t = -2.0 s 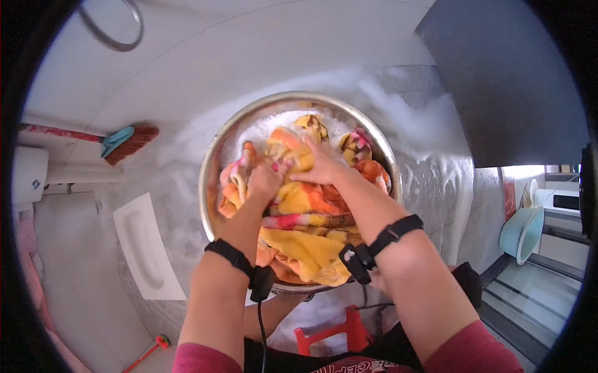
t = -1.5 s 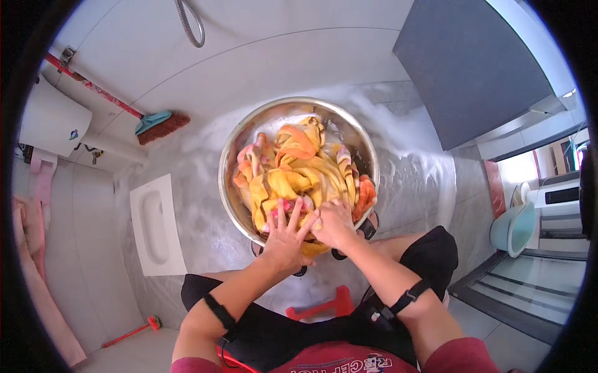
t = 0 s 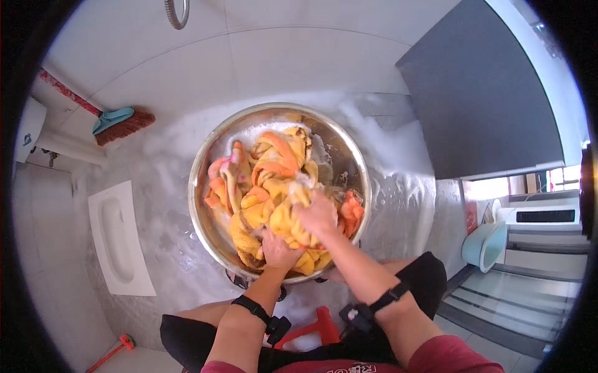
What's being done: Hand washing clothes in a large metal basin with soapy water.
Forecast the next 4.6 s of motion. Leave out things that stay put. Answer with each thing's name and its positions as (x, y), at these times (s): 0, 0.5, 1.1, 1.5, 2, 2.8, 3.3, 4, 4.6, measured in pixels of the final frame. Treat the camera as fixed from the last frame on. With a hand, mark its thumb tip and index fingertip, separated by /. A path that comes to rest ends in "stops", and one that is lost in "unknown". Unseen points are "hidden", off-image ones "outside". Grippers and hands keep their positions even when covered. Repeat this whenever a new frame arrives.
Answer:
yellow and orange floral blanket: (280, 196) (279, 205) (285, 193) (290, 201) (287, 196) (297, 218) (311, 237) (283, 208) (271, 199)
left hand: (305, 239)/(289, 218) (288, 257)/(285, 242) (304, 249)/(289, 209) (287, 226)/(252, 205) (342, 234)/(336, 192) (308, 212)/(307, 186) (279, 222)/(279, 198) (284, 218)/(278, 188) (283, 167)/(269, 144)
right hand: (296, 206)/(306, 195) (266, 244)/(279, 236) (292, 175)/(308, 157) (291, 226)/(295, 207) (279, 263)/(288, 239) (265, 239)/(250, 225) (301, 254)/(285, 246) (281, 236)/(290, 198) (289, 156)/(311, 142)

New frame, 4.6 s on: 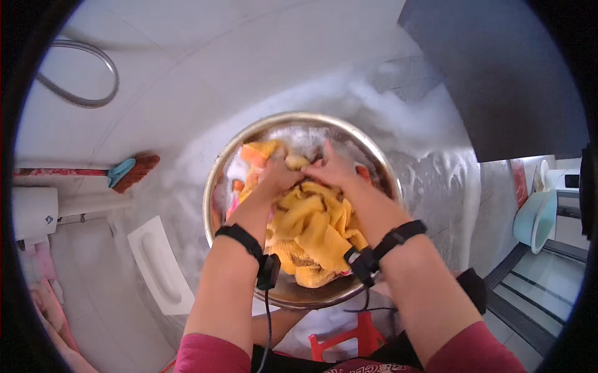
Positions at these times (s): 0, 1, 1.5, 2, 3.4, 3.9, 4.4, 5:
yellow and orange floral blanket: (301, 213) (307, 218) (308, 205) (308, 214) (312, 207) (313, 213) (312, 215) (314, 207)
left hand: (308, 176)/(290, 153) (321, 268)/(313, 246) (323, 195)/(304, 178) (334, 237)/(297, 195) (329, 196)/(321, 178) (287, 254)/(283, 243) (326, 249)/(279, 223) (321, 201)/(293, 169)
right hand: (309, 166)/(335, 142) (323, 269)/(341, 259) (321, 178)/(337, 167) (315, 208)/(321, 189) (334, 173)/(353, 153) (301, 246)/(302, 223) (300, 277)/(293, 261) (302, 244)/(308, 234)

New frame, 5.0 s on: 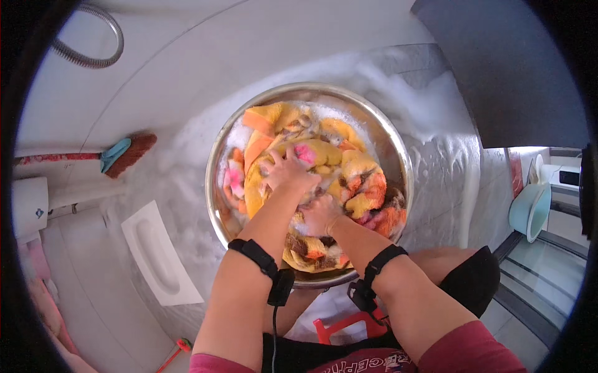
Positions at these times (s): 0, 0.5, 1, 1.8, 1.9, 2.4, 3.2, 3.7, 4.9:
yellow and orange floral blanket: (310, 185) (312, 189) (317, 214) (295, 188) (296, 190) (311, 215) (305, 197) (314, 187) (310, 210)
left hand: (318, 178)/(288, 145) (304, 199)/(297, 180) (347, 260)/(345, 249) (340, 239)/(337, 219) (337, 236)/(335, 215) (318, 272)/(317, 257) (273, 202)/(267, 189) (292, 128)/(271, 125) (330, 259)/(314, 233)
right hand: (299, 225)/(304, 213) (294, 242)/(293, 222) (370, 256)/(367, 231) (276, 154)/(279, 113) (269, 163)/(275, 130) (319, 244)/(319, 238) (293, 243)/(294, 236) (281, 195)/(287, 181) (343, 256)/(326, 225)

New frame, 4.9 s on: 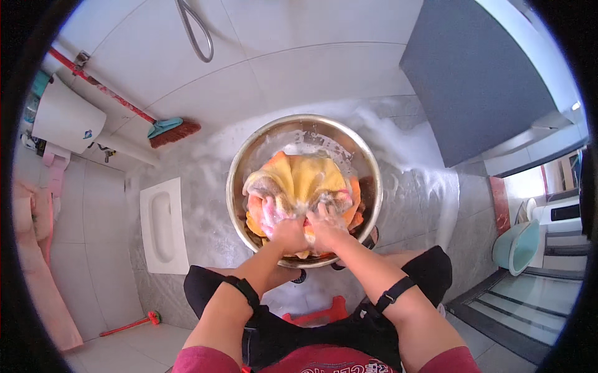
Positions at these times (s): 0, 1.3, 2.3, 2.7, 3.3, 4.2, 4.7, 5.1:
yellow and orange floral blanket: (301, 198) (301, 187) (310, 190) (295, 184) (300, 184) (301, 183) (290, 184) (297, 186)
left hand: (308, 242)/(301, 220) (278, 184)/(263, 168) (307, 208)/(302, 200) (308, 206)/(306, 197) (291, 206)/(286, 194) (312, 192)/(297, 180) (317, 185)/(301, 178) (300, 190)/(278, 183)
right hand: (319, 240)/(310, 211) (308, 206)/(315, 196) (326, 227)/(334, 228) (277, 154)/(284, 137) (304, 219)/(312, 213) (305, 204)/(310, 203) (276, 158)/(287, 142) (301, 222)/(311, 220)

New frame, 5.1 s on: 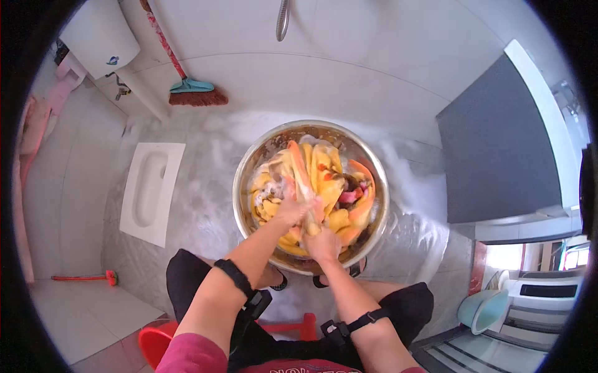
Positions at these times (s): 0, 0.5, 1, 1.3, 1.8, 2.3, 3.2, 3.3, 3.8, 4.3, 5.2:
yellow and orange floral blanket: (312, 194) (317, 199) (310, 195) (313, 197) (312, 204) (306, 200) (313, 212) (313, 209) (313, 196) (313, 202) (309, 201)
left hand: (315, 199)/(292, 185) (324, 192)/(290, 167) (319, 191)/(303, 173) (321, 230)/(309, 209) (312, 262)/(314, 247) (315, 255)/(310, 241) (316, 222)/(307, 202) (331, 219)/(320, 196) (333, 172)/(319, 166) (323, 183)/(312, 181) (328, 208)/(321, 201)
right hand: (305, 230)/(314, 231) (302, 256)/(305, 248) (280, 242)/(288, 231) (296, 261)/(297, 250) (307, 202)/(326, 172) (298, 153)/(315, 138) (296, 262)/(303, 250) (294, 257)/(302, 248) (306, 206)/(317, 197) (302, 225)/(314, 217) (314, 233)/(317, 224)

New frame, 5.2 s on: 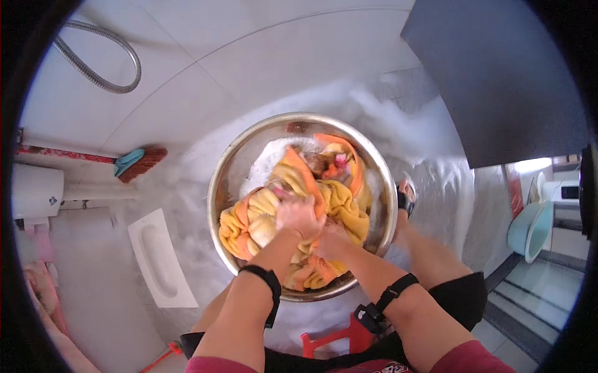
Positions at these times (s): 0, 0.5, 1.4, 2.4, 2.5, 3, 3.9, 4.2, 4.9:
yellow and orange floral blanket: (299, 213) (290, 217) (320, 232) (303, 216) (311, 213) (313, 230) (305, 205) (293, 209) (299, 213)
left hand: (322, 213)/(310, 207) (356, 212)/(348, 198) (338, 299)/(334, 282) (271, 165)/(264, 167) (269, 162)/(265, 164) (280, 214)/(275, 206) (288, 240)/(277, 238) (293, 231)/(280, 231) (290, 233)/(282, 226)
right hand: (321, 243)/(321, 230) (253, 221)/(244, 186) (354, 268)/(369, 235) (301, 202)/(321, 179) (297, 205)/(320, 185) (301, 238)/(307, 217) (278, 235)/(280, 223) (280, 152)/(301, 135) (293, 283)/(293, 274)

